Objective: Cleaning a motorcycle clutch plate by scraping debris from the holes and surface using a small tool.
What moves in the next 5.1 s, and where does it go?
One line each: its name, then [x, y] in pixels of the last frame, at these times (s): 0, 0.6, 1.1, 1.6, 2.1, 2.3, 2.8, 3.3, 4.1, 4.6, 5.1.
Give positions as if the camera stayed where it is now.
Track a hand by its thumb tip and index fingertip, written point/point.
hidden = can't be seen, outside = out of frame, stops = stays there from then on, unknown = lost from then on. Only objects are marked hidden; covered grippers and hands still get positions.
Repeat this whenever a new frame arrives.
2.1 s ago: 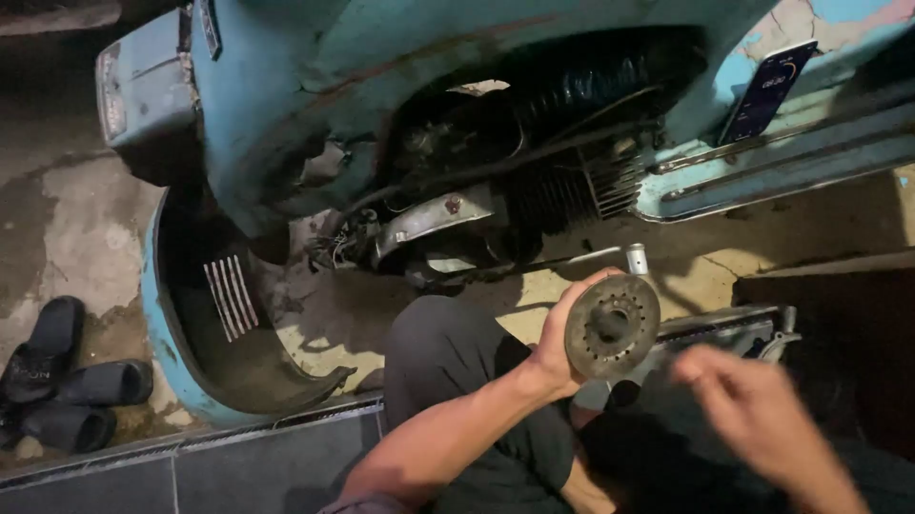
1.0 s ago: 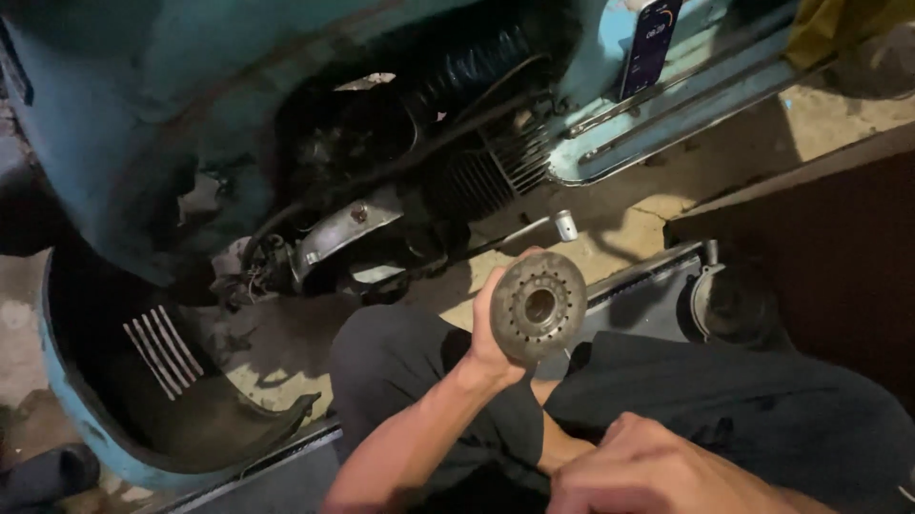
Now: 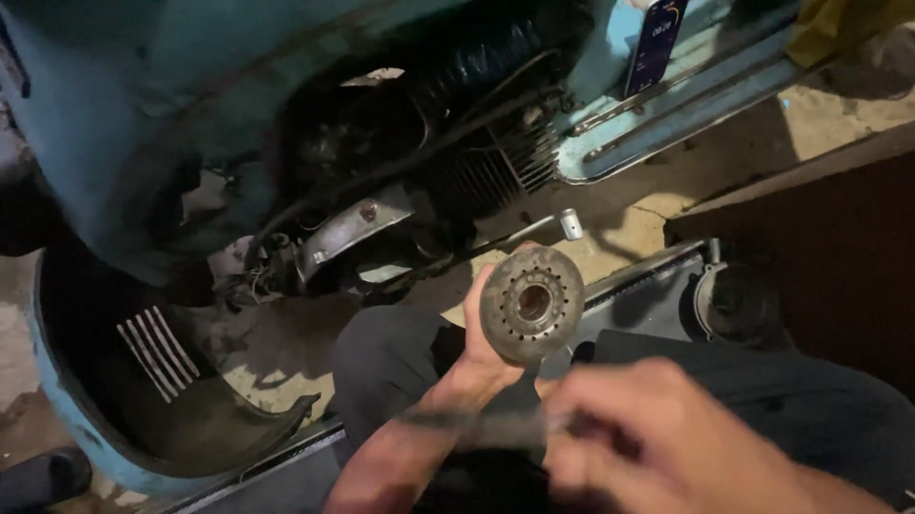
round perforated metal clutch plate: [532, 303] [520, 313] [520, 316] [521, 303] [515, 280] [529, 306] [537, 350] [518, 341] [575, 305] [544, 317] [551, 327]
small dark toothbrush-like tool: [515, 425] [575, 327] [587, 315] [592, 312] [588, 318] [594, 355] [728, 338] [744, 297] [724, 344] [634, 367] [651, 358]
left hand: [514, 279]/[540, 259] [509, 278]/[533, 276] [510, 277]/[534, 281] [501, 268]/[532, 260] [536, 274]/[501, 230] [497, 268]/[529, 267] [435, 323]/[499, 288] [423, 281]/[516, 286] [506, 253]/[569, 236] [541, 289]/[577, 251] [560, 314]/[569, 259]
right hand: [547, 469]/[568, 466] [605, 339]/[593, 361] [620, 336]/[607, 351] [620, 339]/[610, 363] [626, 367]/[603, 371] [625, 400]/[618, 427] [819, 393]/[802, 432] [858, 327]/[855, 367] [814, 362]/[842, 419] [680, 385]/[697, 421] [705, 387]/[706, 408]

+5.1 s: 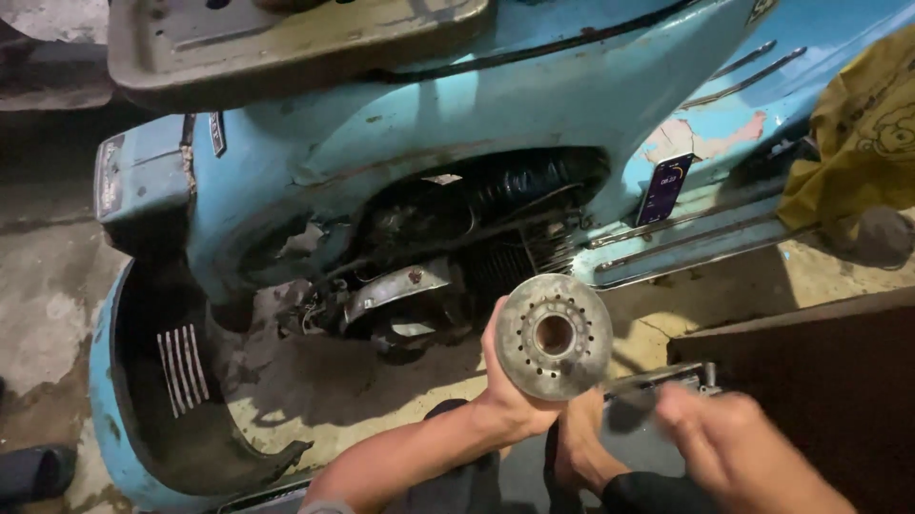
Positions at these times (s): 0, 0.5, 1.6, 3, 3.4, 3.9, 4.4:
round perforated metal clutch plate: [553, 336] [557, 344] [594, 366] [593, 372] [610, 396] [605, 410] [601, 403]
small dark toothbrush-like tool: [629, 395] [643, 397] [669, 361] [654, 380] [664, 397] [669, 401] [658, 411]
left hand: [561, 323]/[570, 290] [580, 347]/[572, 298] [613, 369]/[609, 310] [589, 325]/[616, 343] [613, 348]/[643, 368] [603, 360]/[639, 369] [596, 355]/[631, 352]
right hand: [672, 422]/[673, 441] [678, 419]/[687, 443] [694, 374]/[709, 410] [694, 396]/[714, 440] [702, 406]/[708, 428] [716, 404]/[717, 405] [704, 419]/[706, 419]

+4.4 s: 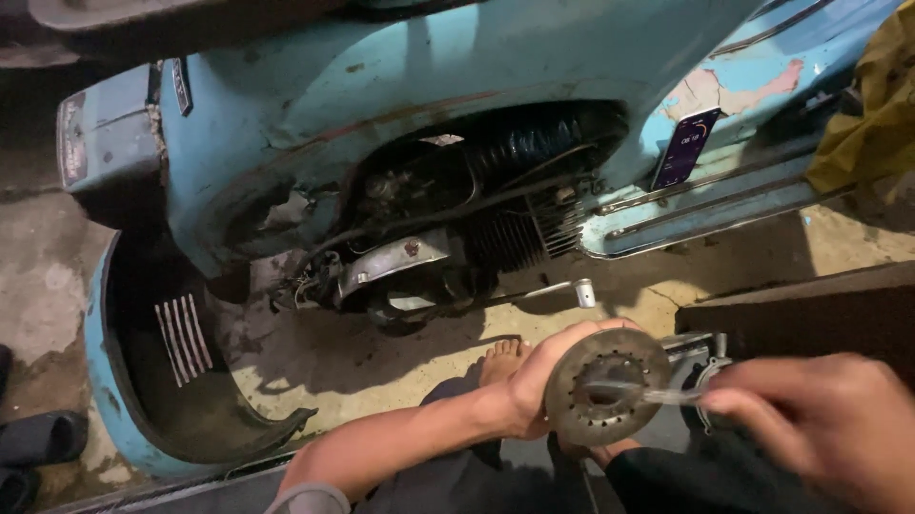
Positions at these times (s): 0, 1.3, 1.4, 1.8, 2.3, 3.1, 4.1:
round perforated metal clutch plate: [606, 387] [554, 330] [556, 329] [546, 329] [553, 339] [574, 355] [580, 359]
small dark toothbrush-like tool: [668, 395] [637, 394] [634, 382] [638, 384] [661, 371] [663, 394] [646, 421]
left hand: [604, 336]/[643, 335] [536, 302]/[569, 277] [519, 292]/[560, 276] [528, 301]/[550, 274] [526, 303]/[552, 284] [561, 322]/[582, 293] [609, 379]/[592, 295]
right hand: [717, 407]/[719, 407] [676, 404]/[702, 445] [674, 393]/[703, 434] [672, 391]/[708, 434] [708, 387]/[707, 414] [709, 412]/[715, 440] [687, 433]/[707, 468]

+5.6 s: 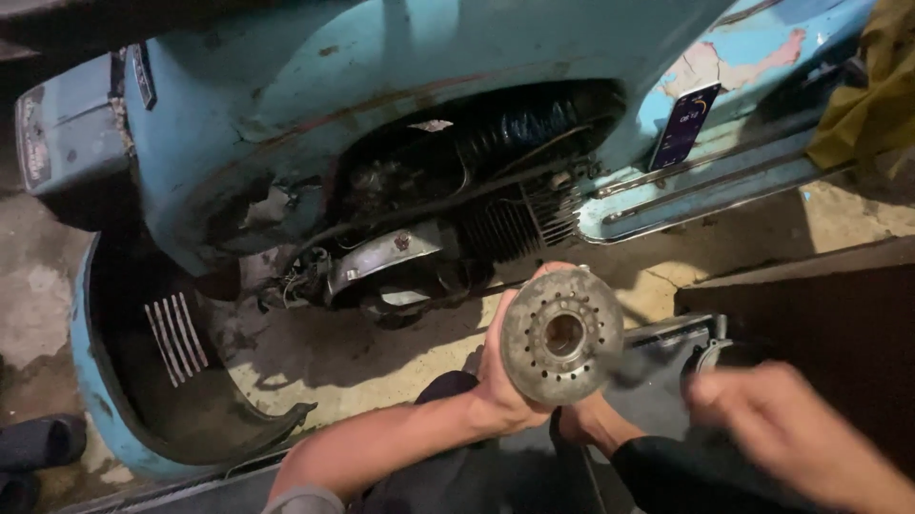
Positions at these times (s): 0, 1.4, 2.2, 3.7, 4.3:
round perforated metal clutch plate: [562, 337] [555, 331] [563, 333] [617, 385] [607, 374]
small dark toothbrush-like tool: [666, 378] [640, 397] [674, 347] [655, 380] [664, 363]
left hand: [594, 367]/[573, 280] [595, 369]/[575, 288] [605, 374]/[583, 295] [626, 382]/[638, 328] [594, 325]/[620, 316]
right hand: [718, 406]/[724, 432] [684, 414]/[703, 453] [713, 365]/[730, 417] [680, 394]/[709, 438] [703, 394]/[719, 428]

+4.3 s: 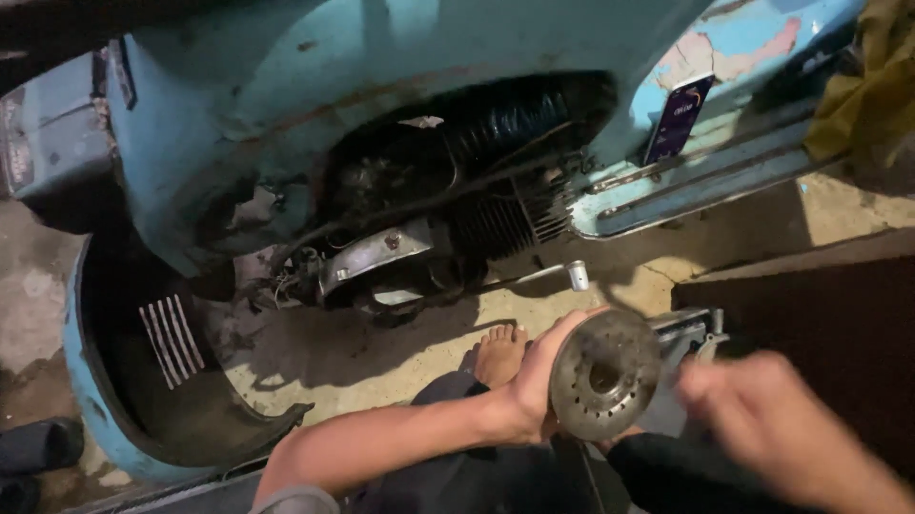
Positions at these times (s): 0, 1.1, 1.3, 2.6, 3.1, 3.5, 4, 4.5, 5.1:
round perforated metal clutch plate: [605, 376] [551, 343] [551, 343] [569, 346] [543, 338] [549, 344] [559, 347] [556, 358] [549, 352]
small dark toothbrush-like tool: [663, 364] [638, 398] [646, 387] [616, 394] [619, 406] [621, 417] [625, 432] [639, 401] [615, 428]
left hand: [591, 326]/[618, 317] [576, 356]/[545, 287] [555, 340]/[539, 293] [566, 329]/[557, 287] [570, 347]/[536, 281] [552, 335]/[540, 278] [554, 332]/[562, 294] [573, 350]/[573, 307] [568, 349]/[564, 312]
right hand: [703, 395]/[720, 430] [682, 413]/[702, 457] [681, 401]/[706, 449] [657, 394]/[678, 433] unknown

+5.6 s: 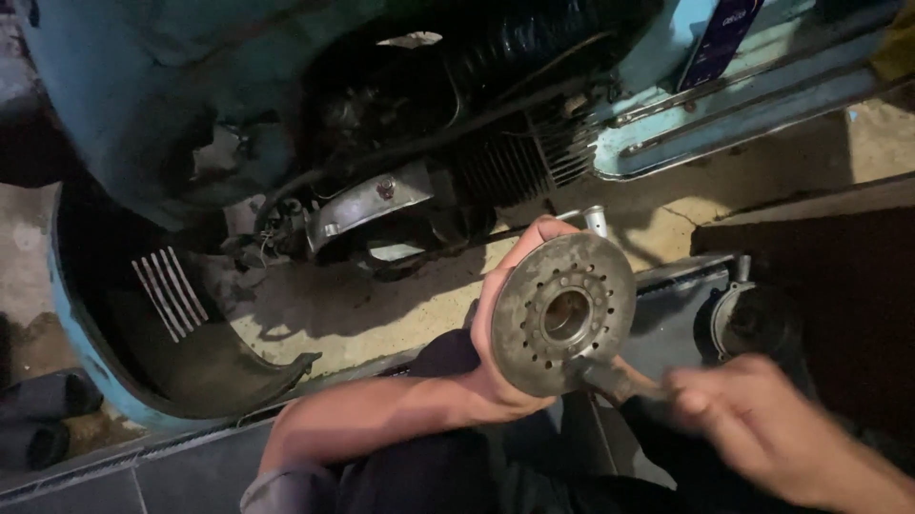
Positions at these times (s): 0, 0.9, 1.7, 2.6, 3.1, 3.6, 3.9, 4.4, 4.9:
round perforated metal clutch plate: [563, 314] [568, 312] [619, 339] [580, 335] [588, 329] [614, 344] [607, 333] stops
small dark toothbrush-like tool: [638, 388] [628, 392] [677, 318] [689, 312] [683, 302] [679, 300] [691, 298] [671, 286] [668, 280]
left hand: [599, 322]/[588, 262] [598, 312]/[588, 269] [628, 304]/[668, 291] [615, 335]/[635, 282] [616, 337]/[614, 267] [644, 373]/[632, 265] [640, 381]/[625, 257] [621, 361]/[608, 250] [612, 332]/[608, 240]
right hand: [706, 375]/[725, 424] [691, 380]/[694, 416] [712, 329]/[730, 389] [729, 329]/[753, 384] [717, 326]/[733, 381] [720, 326]/[742, 387] [721, 320]/[739, 380] [710, 315]/[724, 378] [711, 302]/[728, 370]

